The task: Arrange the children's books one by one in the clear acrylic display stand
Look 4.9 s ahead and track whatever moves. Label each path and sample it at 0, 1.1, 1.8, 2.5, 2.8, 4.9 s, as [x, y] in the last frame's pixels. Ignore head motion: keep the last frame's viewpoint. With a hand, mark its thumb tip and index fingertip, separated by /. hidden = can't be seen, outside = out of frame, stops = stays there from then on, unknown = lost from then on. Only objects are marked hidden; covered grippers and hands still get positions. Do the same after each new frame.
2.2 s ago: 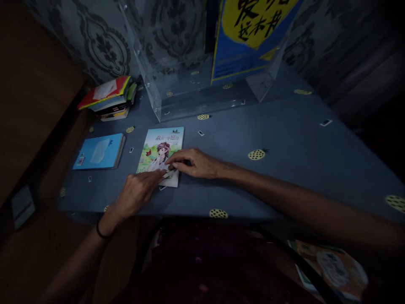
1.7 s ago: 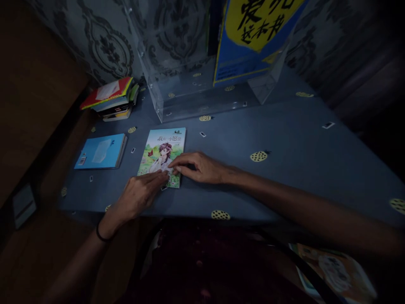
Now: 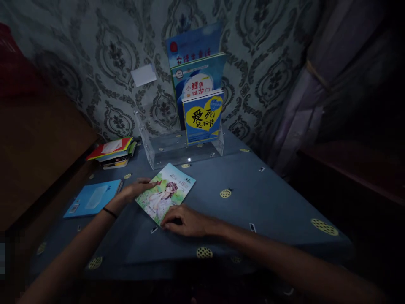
green-backed book with a girl on the cover: [165, 193] [172, 213] [171, 208] [168, 189] [173, 173] [172, 174]
left hand: [161, 183]/[155, 187] [154, 220]/[162, 219] [154, 222]/[163, 217] [149, 198]/[154, 197] [148, 177]/[153, 183] [170, 181]/[169, 183]
right hand: [165, 227]/[161, 231] [154, 198]/[149, 191] [181, 202]/[176, 188] [192, 178]/[184, 188] [180, 179]/[177, 176] [191, 175]/[189, 180]

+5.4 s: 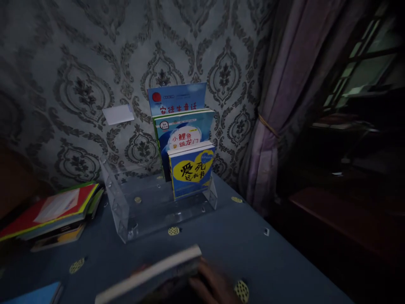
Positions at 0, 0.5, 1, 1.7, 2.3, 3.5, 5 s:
green-backed book with a girl on the cover: [155, 283] [157, 290] [156, 282] [213, 237] [216, 247] [205, 181] [200, 194]
right hand: [192, 281]/[179, 266] [190, 283]/[181, 280] [193, 279]/[180, 279] [231, 235]/[222, 232] [233, 238]/[220, 224] [220, 183]/[213, 180] [217, 188]/[213, 184]

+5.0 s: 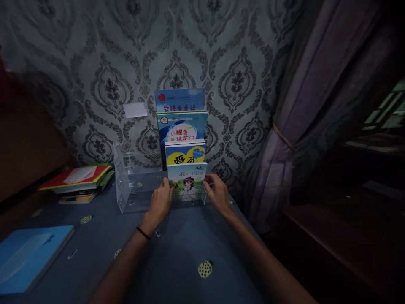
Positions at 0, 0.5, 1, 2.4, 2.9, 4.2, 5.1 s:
blue-backed book with a girl in a hat on the cover: [30, 257] [30, 257] [30, 257] [30, 257] [22, 257] outside [120, 290]
left hand: [171, 188]/[170, 186] [173, 186]/[168, 185] [170, 186]/[167, 185] [154, 202]/[153, 198] [37, 249]/[26, 241] outside [78, 288]/[87, 292]
right hand: [204, 182]/[202, 179] [204, 182]/[203, 183] [204, 186]/[204, 188] unknown

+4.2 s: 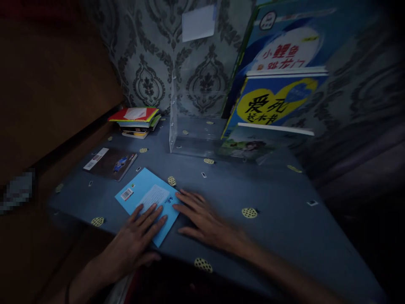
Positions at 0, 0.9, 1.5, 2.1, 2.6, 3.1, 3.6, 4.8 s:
blue-backed book with a girl in a hat on the cover: [151, 203] [186, 202] [199, 204] stops
left hand: [156, 250]/[167, 218] [167, 189]/[166, 193] [177, 173]/[176, 170] [179, 184]/[184, 181] [183, 184]/[187, 179] [211, 213]/[224, 207] [198, 202]/[209, 196] [182, 178]/[186, 167]
right hand: [177, 233]/[171, 207] [199, 219]/[192, 209] [220, 200]/[222, 199] [174, 191]/[176, 171] [214, 179]/[208, 169] [217, 178]/[209, 168] [211, 182]/[204, 170] [202, 196]/[203, 180]

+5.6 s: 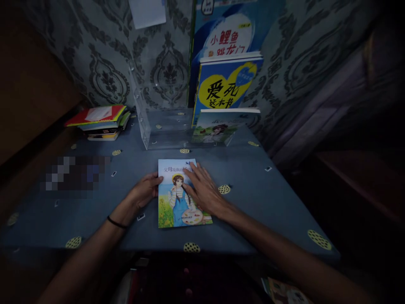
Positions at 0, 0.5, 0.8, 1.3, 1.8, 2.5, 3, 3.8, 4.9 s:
blue-backed book with a girl in a hat on the cover: [182, 193] [180, 187] [171, 185] [167, 192] [164, 189] [168, 187] [167, 187] [163, 181] [162, 180]
left hand: [168, 179]/[170, 175] [168, 173]/[167, 169] [160, 165]/[162, 160] [181, 179]/[176, 165] [192, 186]/[186, 182] [191, 180]/[185, 186] [192, 188]/[188, 186] [153, 179]/[154, 169] [159, 202]/[162, 199]
right hand: [183, 184]/[183, 170] [193, 176]/[191, 164] [197, 170]/[203, 156] [191, 179]/[189, 179] [206, 167]/[203, 167] [210, 168]/[202, 165] [210, 172]/[200, 165] [186, 165]/[181, 166] [176, 187]/[166, 182]

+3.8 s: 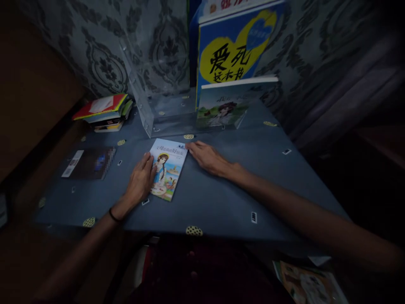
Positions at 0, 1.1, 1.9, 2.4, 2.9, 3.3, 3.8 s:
blue-backed book with a girl in a hat on the cover: [165, 169] [163, 168] [162, 167] [163, 170] [161, 171] [169, 172] [176, 168]
left hand: [155, 168]/[156, 158] [159, 190]/[163, 186] [155, 196]/[163, 193] [154, 162]/[152, 153] [155, 155]/[152, 149] [158, 153]/[160, 153] [150, 173]/[162, 172]
right hand: [188, 152]/[184, 153] [177, 175]/[167, 170] [171, 206]/[160, 201] [174, 185]/[168, 179] [181, 164]/[181, 152] [183, 159]/[184, 141] [199, 164]/[188, 164]

